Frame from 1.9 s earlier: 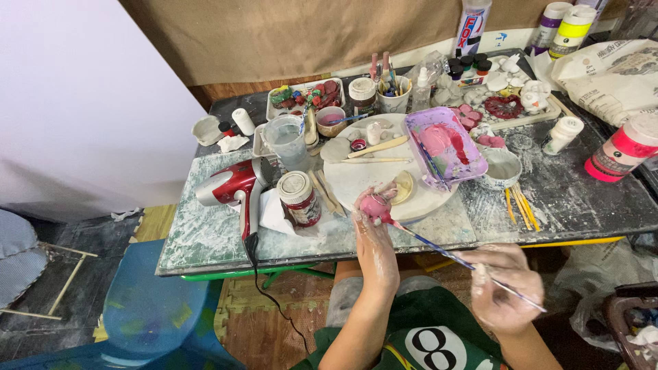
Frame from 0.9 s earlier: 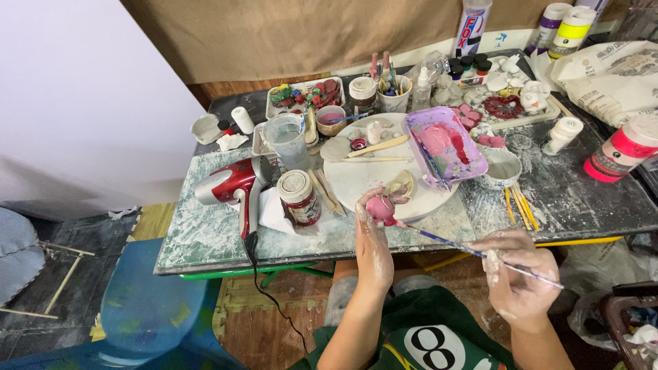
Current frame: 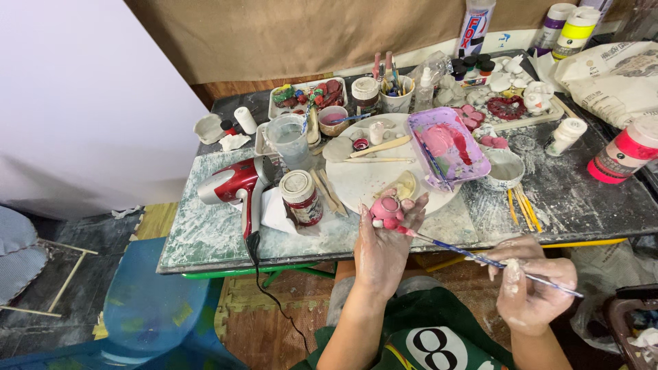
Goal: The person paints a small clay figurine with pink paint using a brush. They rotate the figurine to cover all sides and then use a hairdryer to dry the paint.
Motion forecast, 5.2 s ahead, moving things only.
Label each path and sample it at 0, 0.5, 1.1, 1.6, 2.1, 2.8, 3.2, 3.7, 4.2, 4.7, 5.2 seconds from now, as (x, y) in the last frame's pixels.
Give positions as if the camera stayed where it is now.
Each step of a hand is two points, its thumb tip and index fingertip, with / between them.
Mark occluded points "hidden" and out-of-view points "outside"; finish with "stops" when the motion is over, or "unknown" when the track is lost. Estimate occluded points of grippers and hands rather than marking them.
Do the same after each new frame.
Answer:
small pink clay figurine: (387, 212) (387, 213) (382, 211) (382, 212) (380, 210) (382, 207) (377, 198) (380, 200) (377, 201) (377, 197) (386, 197)
long blue paintbrush: (490, 262) (481, 262) (484, 271) (480, 269) (468, 268) (472, 252) (460, 241) (468, 242) (480, 242) (509, 195) (501, 219)
left hand: (362, 206)/(397, 193) (361, 208)/(392, 193) (360, 213)/(385, 191) (358, 213)/(383, 192) (355, 210)/(389, 193) (361, 205)/(389, 189) (364, 193)/(384, 181) (368, 193)/(386, 185) (359, 199)/(387, 184) (359, 194)/(387, 183) (364, 195)/(399, 185)
right hand: (509, 262)/(529, 258) (495, 267)/(518, 262) (499, 272)/(521, 269) (487, 271)/(500, 272) (473, 281)/(491, 275) (487, 257)/(502, 252) (476, 247)/(490, 244) (483, 247)/(501, 245) (499, 246)/(515, 243) (541, 217)/(530, 214) (540, 225)/(532, 234)

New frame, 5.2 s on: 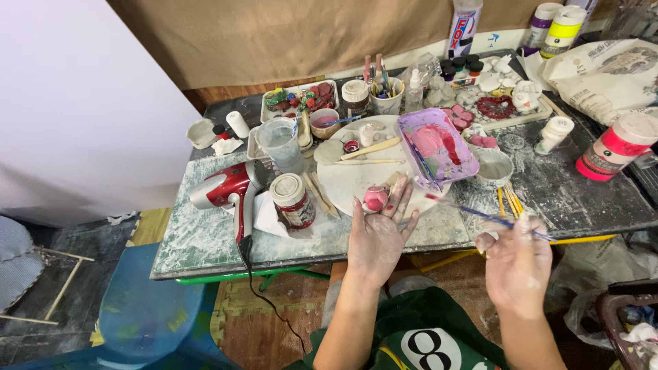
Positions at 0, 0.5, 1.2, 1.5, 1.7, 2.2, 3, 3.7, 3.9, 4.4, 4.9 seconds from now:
long blue paintbrush: (489, 217) (454, 237) (461, 249) (466, 246) (464, 250) (460, 247) (461, 244) (453, 251) (455, 255) (457, 246) (454, 252)
left hand: (353, 197)/(388, 186) (354, 201)/(401, 184) (354, 203)/(401, 183) (354, 202)/(402, 183) (352, 202)/(398, 183) (351, 202)/(396, 182) (352, 202)/(389, 190) (354, 205)/(389, 186) (352, 204)/(387, 185) (349, 200)/(389, 181) (348, 201)/(388, 179)
right hand: (528, 223)/(521, 231) (476, 238)/(482, 238) (481, 251)/(483, 255) (484, 248)/(487, 250) (479, 251)/(496, 246) (473, 251)/(482, 244) (469, 250)/(476, 245) (463, 255)/(478, 256) (465, 258)/(477, 258) (473, 249)/(484, 250) (471, 255)/(482, 253)

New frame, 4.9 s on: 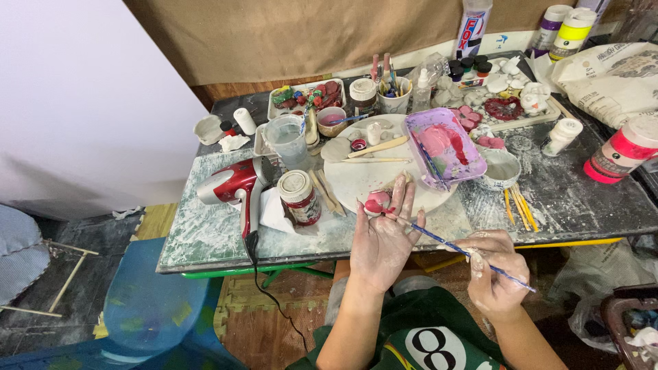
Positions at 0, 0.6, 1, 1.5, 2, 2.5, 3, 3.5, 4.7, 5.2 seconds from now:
long blue paintbrush: (460, 251) (455, 252) (459, 251) (458, 255) (454, 256) (463, 253) (466, 244) (459, 237) (449, 258) (448, 252)
right hand: (477, 255)/(488, 253) (468, 255)/(481, 253) (472, 257)/(485, 255) (474, 259)/(485, 258) (463, 259)/(476, 258) (475, 254)/(485, 252) (476, 245)/(489, 245) (474, 241)/(484, 241) (461, 262)/(475, 264) (458, 261)/(467, 259)

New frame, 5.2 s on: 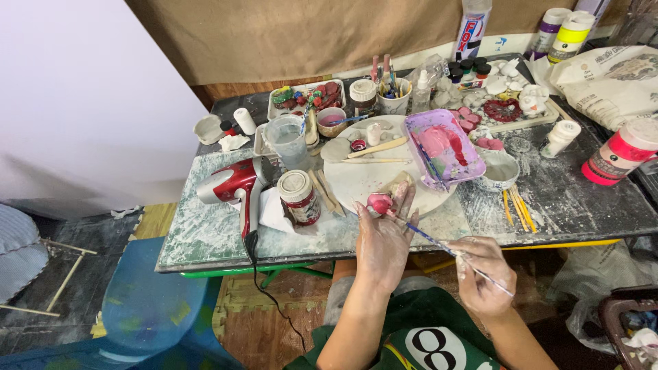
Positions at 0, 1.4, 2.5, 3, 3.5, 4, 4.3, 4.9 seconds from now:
small pink clay figurine: (379, 203) (380, 202) (387, 204) (389, 205) (392, 205) (395, 207) (400, 212) (402, 210)
long blue paintbrush: (449, 252) (458, 252) (479, 258) (512, 249) (493, 198) (446, 180) (439, 179) (440, 177)
left hand: (357, 203)/(394, 184) (361, 204)/(391, 187) (370, 206)/(391, 187) (369, 207)/(402, 199) (394, 209)/(396, 189) (381, 208)/(397, 183) (387, 214)/(398, 190) (389, 213)/(399, 191)
right hand: (459, 261)/(469, 259) (470, 262)/(483, 259) (491, 264)/(511, 261) (537, 263)/(539, 262) (481, 225)/(489, 218) (413, 236)/(441, 213) (404, 239)/(429, 213) (402, 228)/(429, 213)

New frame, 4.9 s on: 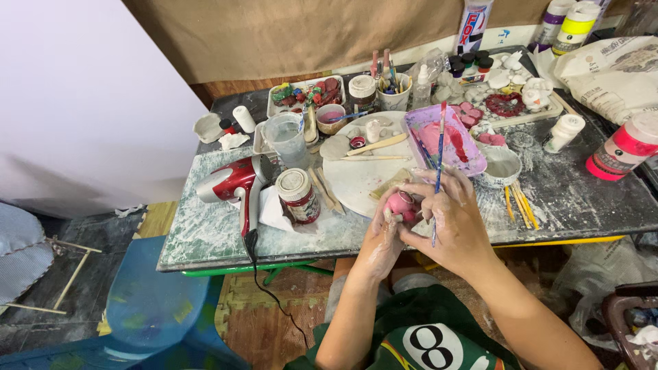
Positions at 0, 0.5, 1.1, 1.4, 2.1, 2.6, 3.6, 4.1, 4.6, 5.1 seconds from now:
small pink clay figurine: (401, 208) (403, 209) (401, 217) (398, 219) (399, 212) (366, 191) (377, 191) (381, 197) (381, 199) (376, 197)
long blue paintbrush: (439, 174) (439, 175) (435, 184) (428, 186) (446, 183) (537, 165) (520, 167) (462, 232) (448, 243) (442, 246)
left hand: (388, 210)/(399, 188) (389, 213)/(404, 191) (378, 208)/(406, 201) (376, 216)/(402, 205) (377, 208)/(405, 198) (346, 195)/(363, 176) (359, 195)/(371, 176) (358, 198)/(383, 186) stops
right hand: (401, 226)/(428, 211) (402, 231)/(426, 211) (398, 233)/(430, 219) (398, 238)/(429, 222) (410, 242)/(431, 206) (537, 156)/(526, 158) (522, 167)/(523, 173) (471, 232)/(482, 230) (457, 244)/(470, 248) (453, 250)/(461, 249)

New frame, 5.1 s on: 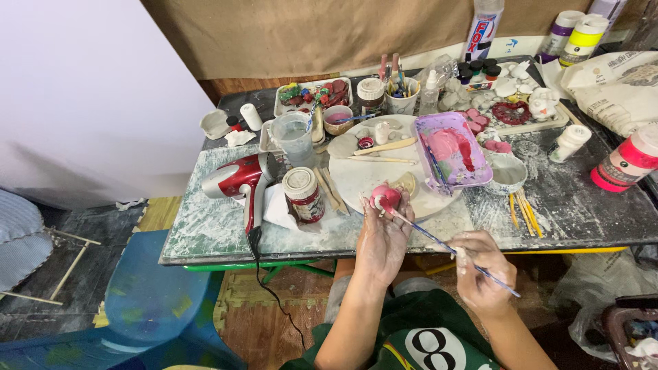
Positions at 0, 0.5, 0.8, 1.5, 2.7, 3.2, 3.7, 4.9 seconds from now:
long blue paintbrush: (450, 250) (457, 239) (460, 242) (460, 242) (451, 261) (496, 236) (514, 161) (481, 232)
left hand: (363, 202)/(387, 188) (365, 203)/(391, 191) (368, 204)/(392, 192) (364, 204)/(392, 194) (364, 205)/(386, 189) (365, 205)/(387, 189) (360, 194)/(373, 178) (378, 201)/(384, 182)
right hand: (461, 254)/(470, 253) (472, 237)/(480, 245) (474, 240)/(482, 248) (470, 243)/(482, 246) (451, 261)/(454, 266) (512, 233)/(516, 244) (511, 163)/(519, 165) (488, 224)/(500, 227)

